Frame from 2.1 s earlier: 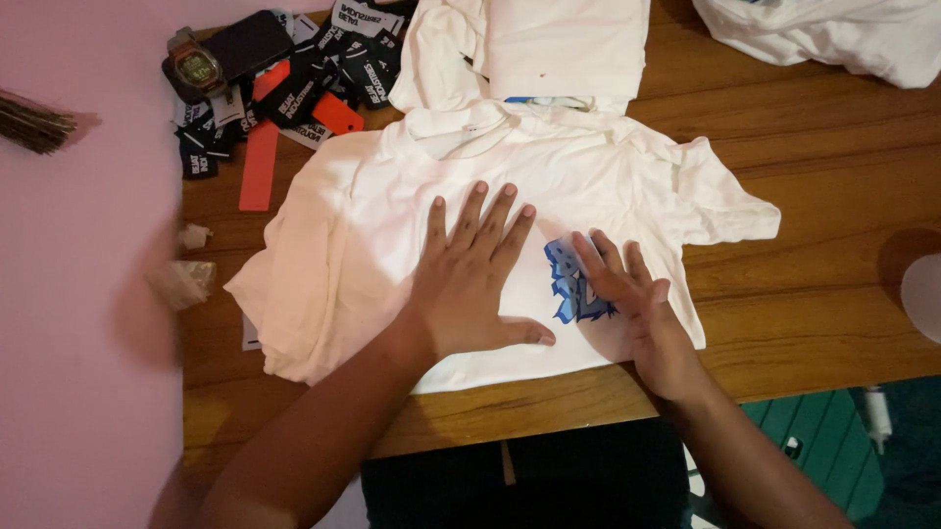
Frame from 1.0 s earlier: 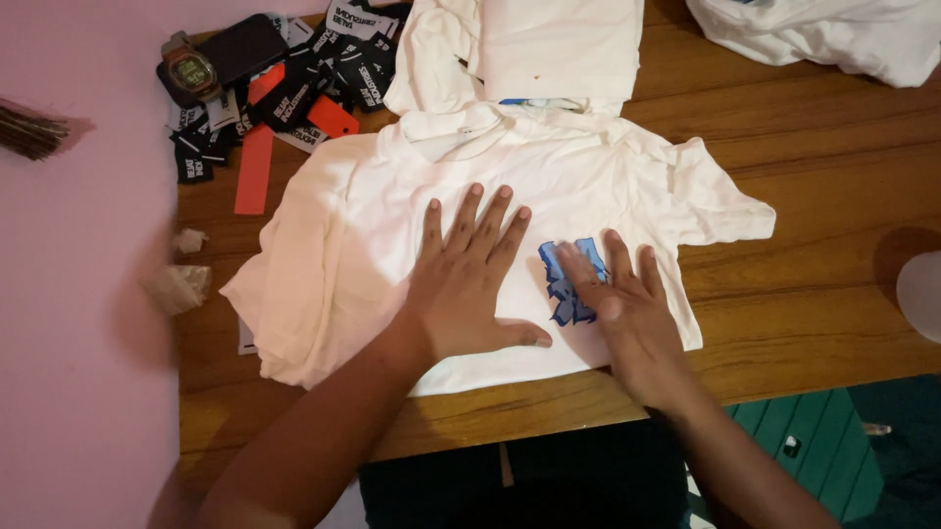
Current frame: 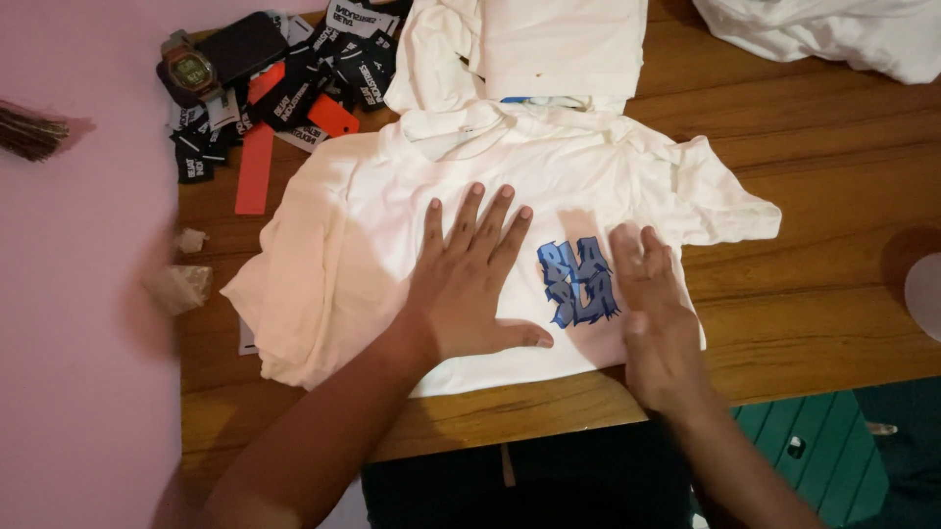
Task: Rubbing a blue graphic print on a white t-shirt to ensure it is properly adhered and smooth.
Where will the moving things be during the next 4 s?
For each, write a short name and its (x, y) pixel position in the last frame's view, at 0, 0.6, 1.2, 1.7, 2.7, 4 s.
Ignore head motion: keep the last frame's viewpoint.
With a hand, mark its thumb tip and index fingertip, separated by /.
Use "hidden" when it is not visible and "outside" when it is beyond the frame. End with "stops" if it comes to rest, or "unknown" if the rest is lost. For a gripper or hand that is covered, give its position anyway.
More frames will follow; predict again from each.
clear adhesive tape loop: (628, 257) (608, 263) (597, 267) (624, 264) (621, 263) (568, 258)
left hand: (555, 343)/(527, 209) (568, 324)/(544, 215) (570, 328)/(545, 217) (571, 331)/(546, 217) (544, 340)/(525, 229) (533, 312)/(534, 202)
right hand: (635, 319)/(619, 234) (591, 314)/(594, 246) (613, 300)/(578, 250) (683, 272)/(607, 240) (610, 296)/(605, 233) (538, 313)/(549, 236)

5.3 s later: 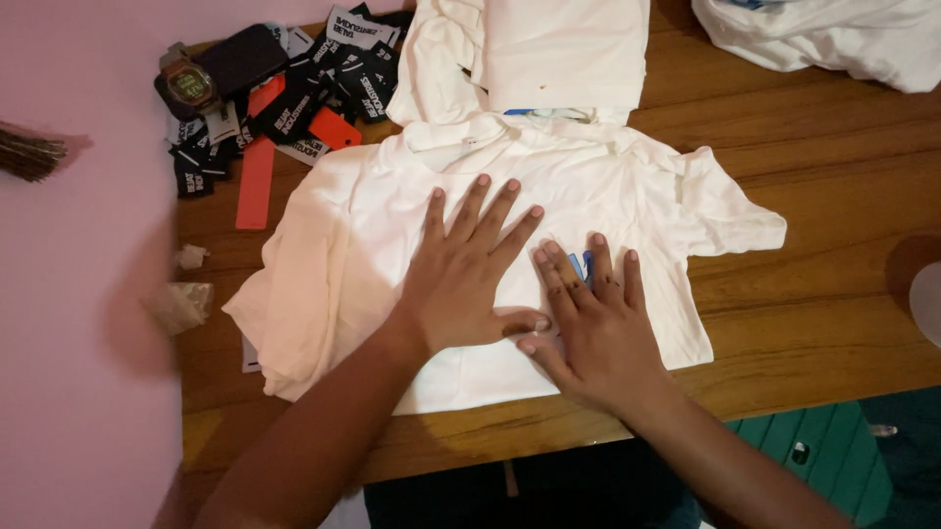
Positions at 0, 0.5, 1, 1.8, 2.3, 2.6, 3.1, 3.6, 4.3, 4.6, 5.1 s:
clear adhesive tape loop: (559, 275) (613, 250) (570, 270) (639, 241) (592, 266) (590, 265) (600, 263) (644, 249) (607, 260) (660, 239) (608, 262)
left hand: (542, 324)/(540, 210) (551, 321)/(541, 212) (552, 321)/(524, 227) (550, 310)/(547, 211) (566, 322)/(555, 209) (573, 319)/(553, 209) (574, 323)/(556, 210) (574, 324)/(554, 210) (574, 322)/(560, 227) (574, 322)/(559, 227) (570, 336)/(575, 276)
right hand: (521, 341)/(540, 254) (641, 246)/(624, 224) (533, 332)/(551, 251) (717, 254)/(632, 216) (557, 325)/(576, 243) (561, 324)/(575, 248) (623, 281)/(581, 242) (652, 301)/(636, 228) (619, 288)/(586, 240) (671, 259)/(658, 217) (574, 308)/(588, 242)

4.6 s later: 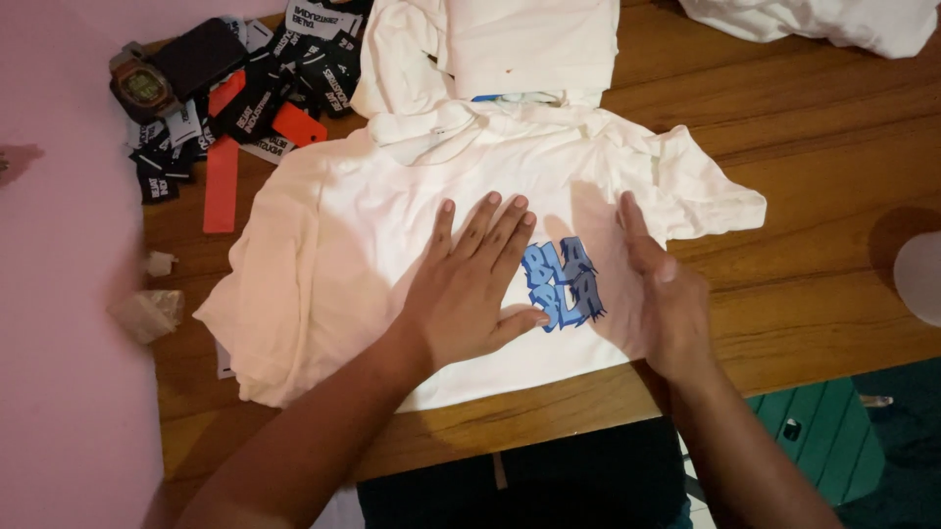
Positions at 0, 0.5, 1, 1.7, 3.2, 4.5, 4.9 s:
clear adhesive tape loop: (634, 225) (581, 252) (625, 231) (600, 242) (573, 224) (542, 265) (544, 255)
left hand: (549, 314)/(530, 218) (548, 328)/(550, 267) (547, 333)/(548, 279) (539, 345)/(543, 296) (521, 345)/(514, 316) (530, 358)/(526, 315) (530, 363)/(527, 328)
right hand: (643, 246)/(632, 202) (548, 300)/(560, 232) (671, 265)/(618, 213) (605, 259)/(581, 227) (598, 300)/(554, 233) (568, 338)/(511, 271) (606, 263)/(515, 262)

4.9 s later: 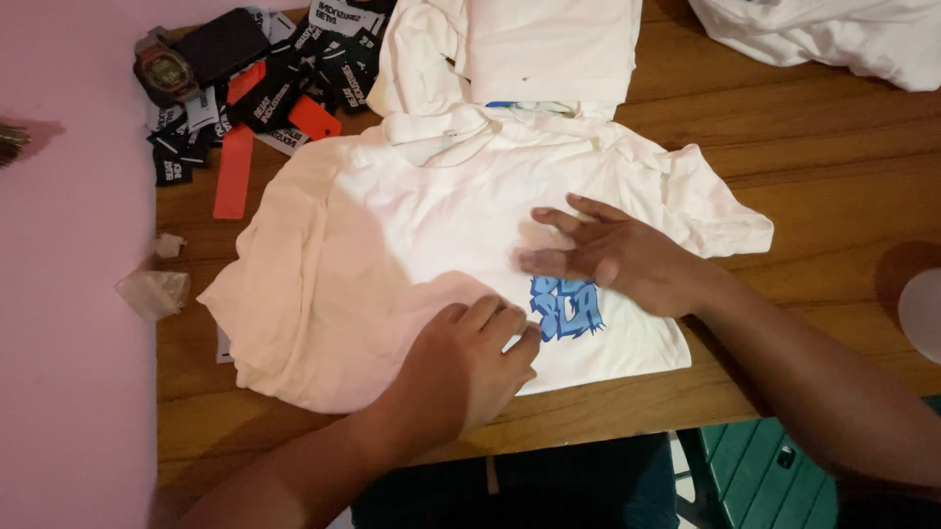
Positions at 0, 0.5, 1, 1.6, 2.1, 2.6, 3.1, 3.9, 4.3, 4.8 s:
clear adhesive tape loop: (547, 263) (558, 276) (545, 283) (558, 303) (551, 309) (560, 291) (554, 320) (558, 320) (563, 318) (581, 315)
left hand: (526, 369)/(526, 334) (534, 358)/(516, 360) (525, 368)/(545, 355) (530, 378)/(495, 311) (529, 386)/(502, 257) (530, 389)/(504, 257) (550, 361)/(514, 239) (565, 374)/(532, 233) (566, 381)/(533, 233) (564, 382)/(533, 234)
right hand: (608, 275)/(519, 268) (621, 341)/(532, 283) (608, 299)/(526, 294) (611, 370)/(535, 316) (609, 323)/(528, 321) (648, 273)/(539, 305) (598, 393)/(530, 328) (589, 372)/(538, 324) (592, 370)/(542, 326) (601, 373)/(560, 323)

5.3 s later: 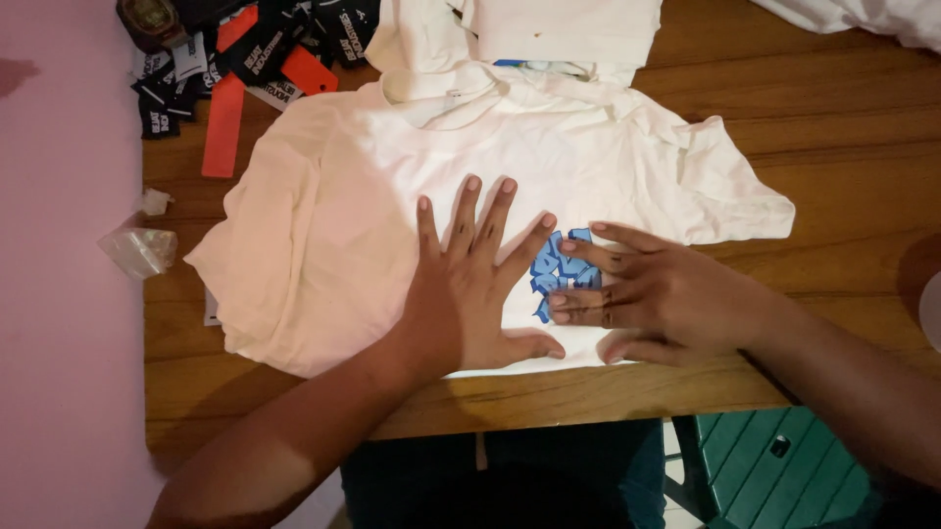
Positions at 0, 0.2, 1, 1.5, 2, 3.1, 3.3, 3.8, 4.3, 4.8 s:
clear adhesive tape loop: (581, 307) (588, 300) (599, 296) (618, 300) (624, 282) (590, 270) (594, 259) (610, 249) (629, 233) (625, 226)
right hand: (602, 361)/(559, 320) (609, 364)/(563, 311) (630, 357)/(577, 300) (650, 369)/(590, 311) (702, 328)/(605, 288) (623, 343)/(565, 272) (651, 319)/(569, 265) (683, 304)/(587, 259) (731, 258)/(607, 241) (712, 274)/(604, 231)

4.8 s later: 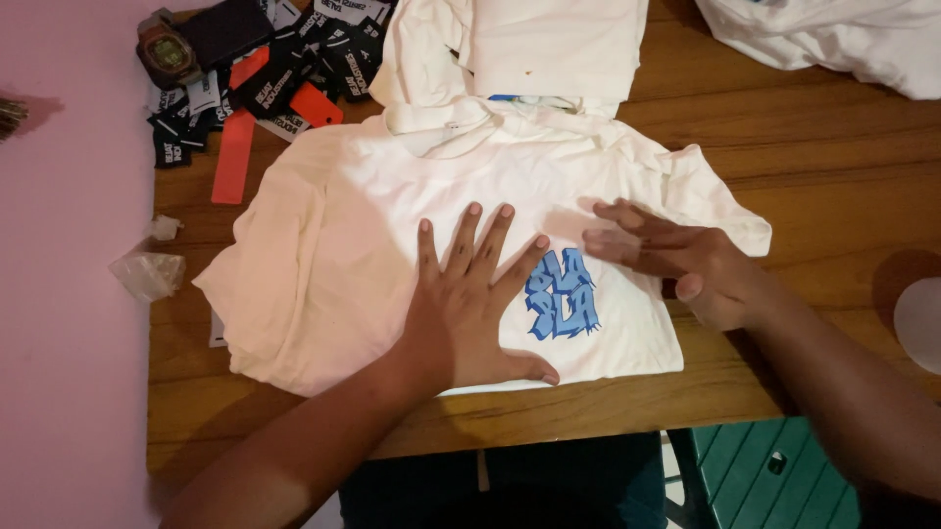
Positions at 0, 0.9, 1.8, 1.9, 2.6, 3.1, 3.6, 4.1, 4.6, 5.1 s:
clear adhesive tape loop: (612, 245) (610, 224) (621, 258) (595, 267) (580, 261) (592, 239) (557, 248) (563, 237) (584, 191) (585, 187)
left hand: (555, 382)/(544, 237) (558, 383)/(543, 237) (558, 383)/(544, 236) (557, 382)/(544, 236) (560, 383)/(527, 226) (563, 384)/(518, 225) (549, 346)/(504, 222) (547, 348)/(500, 215) (552, 352)/(549, 252) (548, 348)/(549, 249)
right hand: (692, 288)/(593, 250) (693, 260)/(595, 227) (693, 308)/(606, 267) (650, 328)/(574, 276) (613, 331)/(560, 267) (635, 303)/(574, 236) (571, 322)/(533, 249) (594, 298)/(544, 236) (571, 270)/(569, 185) (571, 262)/(570, 179)

